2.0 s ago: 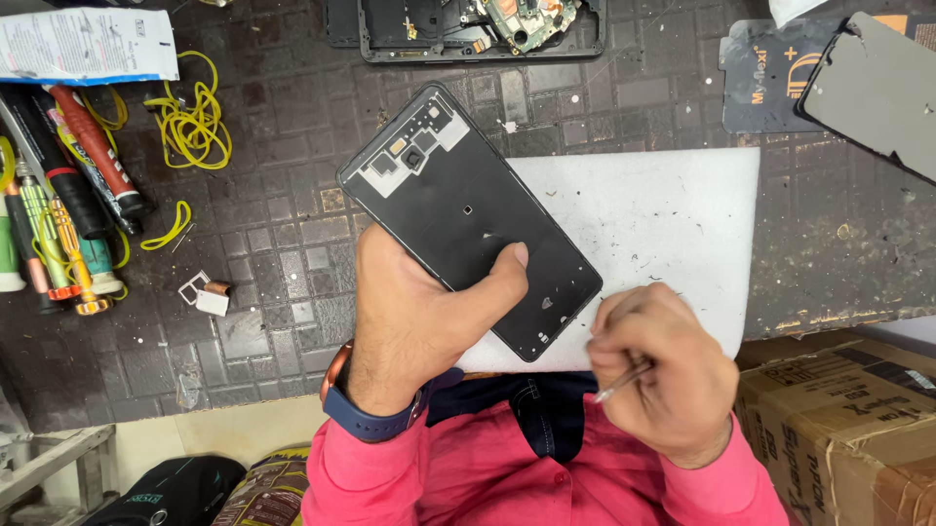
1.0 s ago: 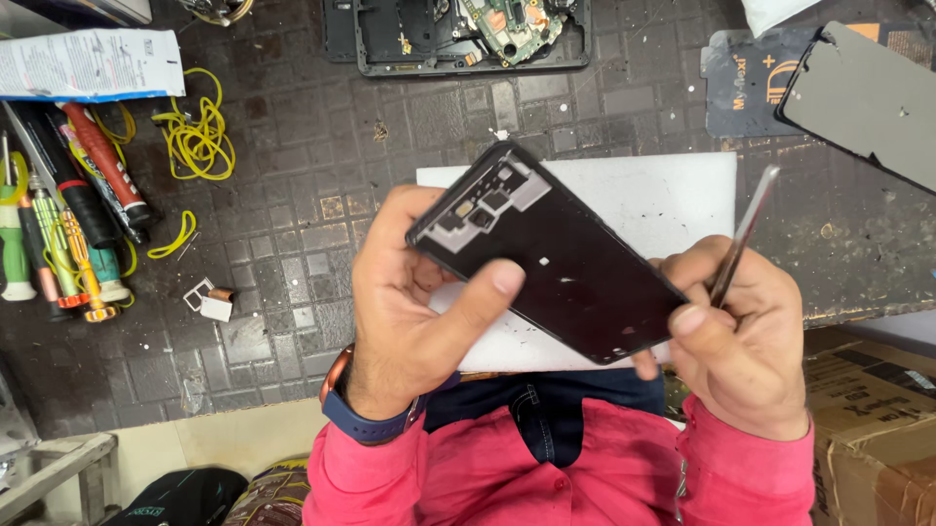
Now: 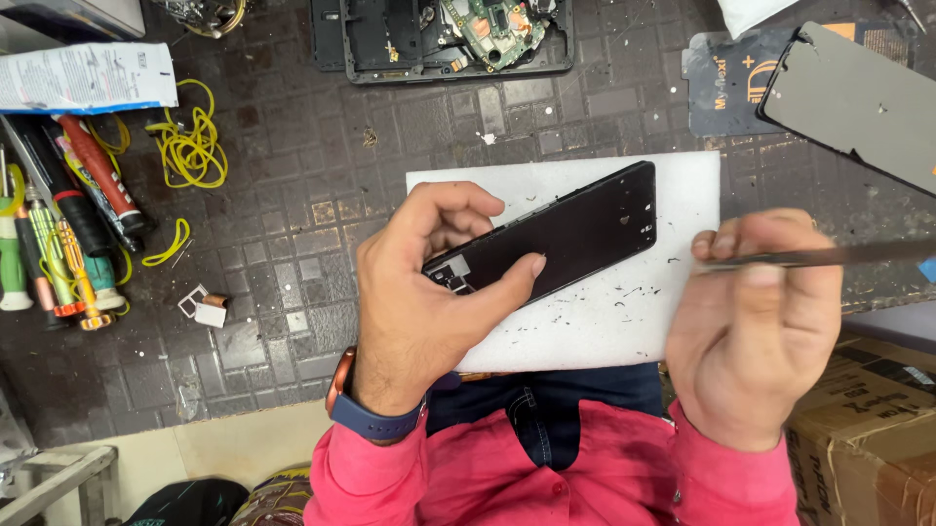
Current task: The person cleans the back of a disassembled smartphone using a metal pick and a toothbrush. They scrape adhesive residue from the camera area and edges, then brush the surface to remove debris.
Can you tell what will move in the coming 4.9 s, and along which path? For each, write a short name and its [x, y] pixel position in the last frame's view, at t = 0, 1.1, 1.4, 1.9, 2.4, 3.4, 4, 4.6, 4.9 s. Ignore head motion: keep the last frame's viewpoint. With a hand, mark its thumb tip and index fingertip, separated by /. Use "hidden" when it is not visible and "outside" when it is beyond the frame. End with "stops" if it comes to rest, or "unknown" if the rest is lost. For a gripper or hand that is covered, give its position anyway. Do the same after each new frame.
black smartphone frame: [538, 244] [542, 245] [547, 243] [545, 244] [554, 250] stops
metal tweezers: [826, 257] [790, 251] [797, 258] [807, 256] [788, 265] [803, 268] [778, 280] [782, 277] [776, 284]
left hand: [530, 258]/[490, 213] [535, 254]/[483, 233] [534, 252]/[477, 230] [534, 255]/[477, 234] [537, 265]/[484, 248] stops
right hand: [758, 264]/[752, 244] [704, 251]/[716, 246] [682, 260]/[689, 258] [773, 241]/[789, 240] [748, 248]/[779, 258] [753, 252]/[780, 251] [725, 267]/[742, 263] [737, 261]/[760, 267] [729, 259]/[758, 269]

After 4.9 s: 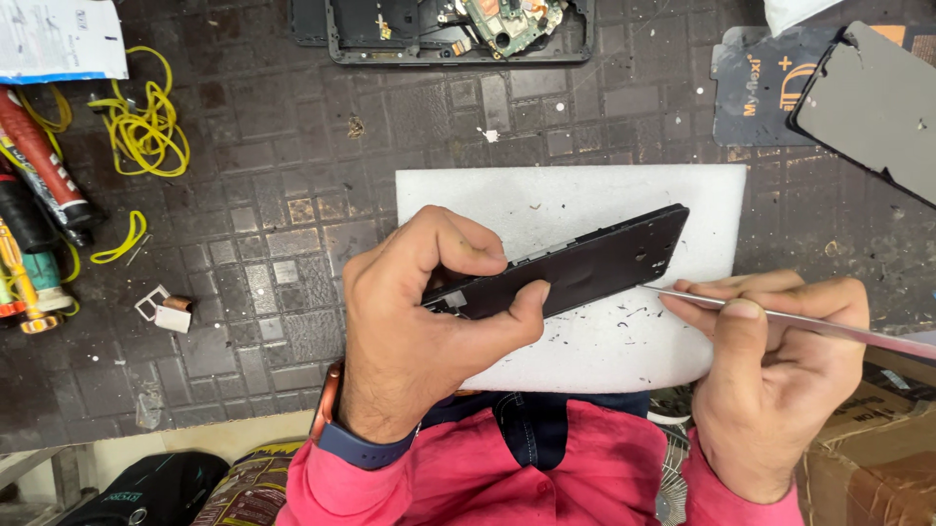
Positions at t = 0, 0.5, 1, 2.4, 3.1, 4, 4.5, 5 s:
metal tweezers: [790, 320] [770, 323] [794, 338] [792, 332] [798, 329] [784, 340] [756, 346] [753, 350]
left hand: [535, 288]/[477, 269] [536, 287]/[475, 268] [535, 287]/[474, 269] [537, 289]/[473, 269] [540, 288]/[476, 269] [538, 287]/[475, 265] [540, 284]/[477, 265] [535, 281]/[486, 234]
right hand: [742, 288]/[771, 301] [713, 301]/[739, 314] [739, 299]/[766, 320] [750, 295]/[775, 310] [743, 299]/[769, 317] [716, 308]/[745, 323] [688, 312]/[719, 329] [694, 334]/[718, 334]

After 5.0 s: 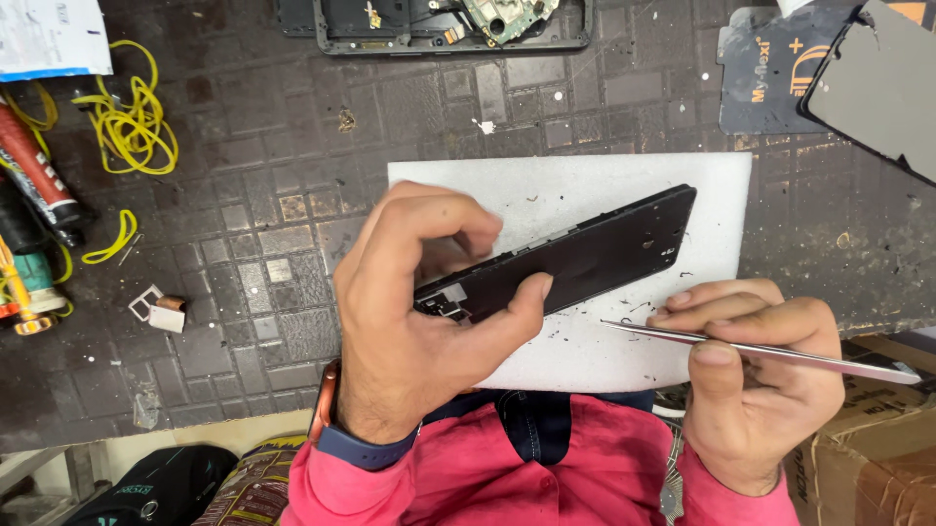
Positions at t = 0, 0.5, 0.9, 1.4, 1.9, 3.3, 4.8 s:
black smartphone frame: [557, 266] [543, 261] [539, 257] [539, 257] [539, 257] [544, 268] [568, 300]
metal tweezers: [760, 351] [738, 358] [731, 375] [733, 382] [802, 375] [773, 256] [774, 251]
left hand: [530, 279]/[477, 230] [575, 365]/[572, 303] [578, 356]/[584, 329] [557, 360]/[562, 344] [432, 233]/[352, 182] [576, 337]/[529, 240] [556, 292]/[527, 261]
right hand: [699, 333]/[723, 333] [686, 355]/[709, 343] [687, 373]/[714, 359] [683, 376]/[710, 364] [783, 375]/[752, 361] [688, 262]/[695, 245] [706, 251]/[708, 240]

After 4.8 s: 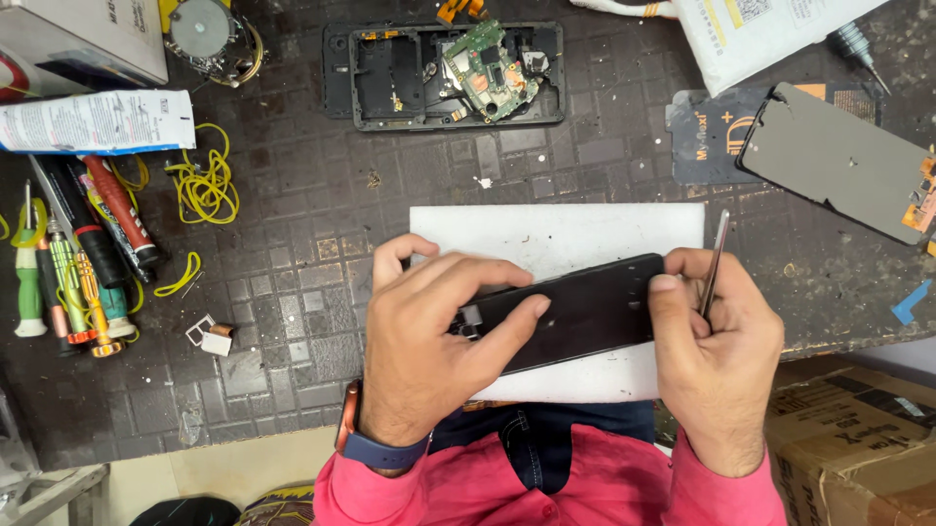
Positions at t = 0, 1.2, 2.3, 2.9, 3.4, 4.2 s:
black smartphone frame: [553, 319] [400, 376] [536, 497] [469, 522] [421, 475] [493, 310]
metal tweezers: [712, 275] [769, 311] hidden hidden [761, 270] [757, 263]
white foam pad: [557, 302] [557, 302] outside [731, 323] [569, 290] [515, 291]
left hand: [540, 307]/[516, 282] [405, 343]/[405, 321] [576, 520]/[547, 477] [424, 513]/[468, 507] [452, 465]/[438, 433] [508, 255]/[489, 197]
right hand: [661, 277]/[662, 269] [714, 309]/[740, 293] [820, 318]/[845, 316] [834, 317]/[846, 305] [715, 285]/[739, 276] [725, 294]/[732, 256]

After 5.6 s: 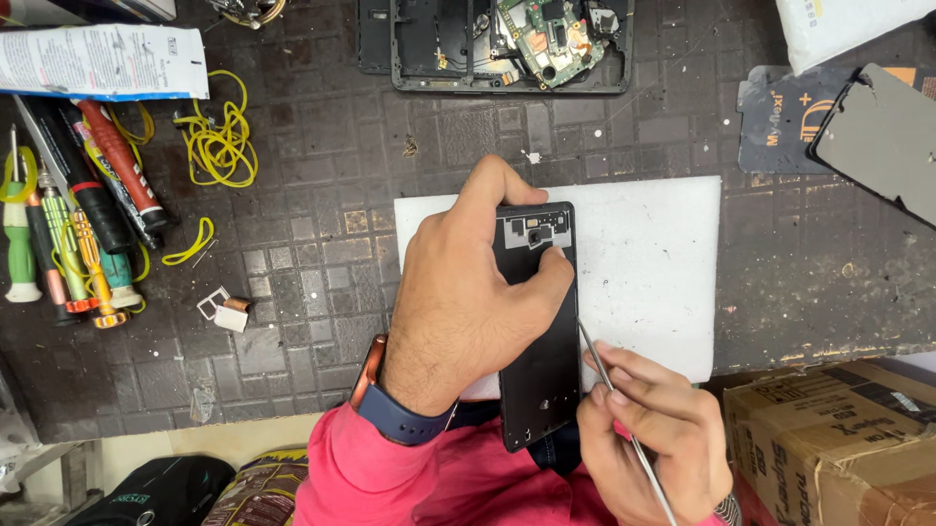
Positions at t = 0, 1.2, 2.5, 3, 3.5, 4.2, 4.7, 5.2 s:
metal tweezers: [629, 428] [630, 421] [609, 354] [618, 366] [621, 380] [632, 399] [634, 401] [635, 406]
right hand: [593, 377]/[621, 395] [595, 357]/[614, 376] [589, 315]/[599, 319] [589, 315]/[605, 327] [587, 324]/[609, 342] [594, 344]/[623, 358] stops

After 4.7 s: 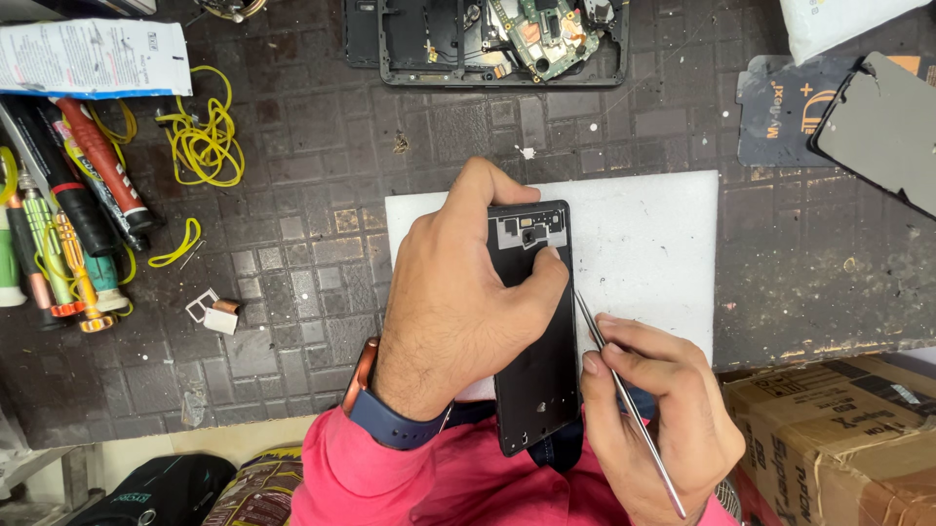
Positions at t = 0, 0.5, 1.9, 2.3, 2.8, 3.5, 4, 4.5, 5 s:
black smartphone frame: [532, 326] [533, 324] [534, 323] [534, 326] [532, 337] [534, 334] [546, 348] stops
metal tweezers: [630, 402] [632, 407] [623, 378] [736, 450] [594, 348] [834, 311] [777, 253] [774, 273] [768, 273]
left hand: [548, 247]/[522, 199] [550, 247]/[521, 199] [548, 248]/[520, 201] [557, 259]/[527, 212] [554, 262]/[527, 212] [557, 262]/[531, 213] [582, 285]/[573, 242] [591, 286]/[583, 229] [589, 284]/[583, 234]
right hand: [592, 347]/[623, 359] [590, 350]/[623, 359] [586, 314]/[611, 329] [659, 313]/[666, 297] [580, 283]/[597, 282] [762, 303]/[770, 277] [697, 260]/[723, 238] [694, 277]/[728, 260] [689, 270]/[723, 260]

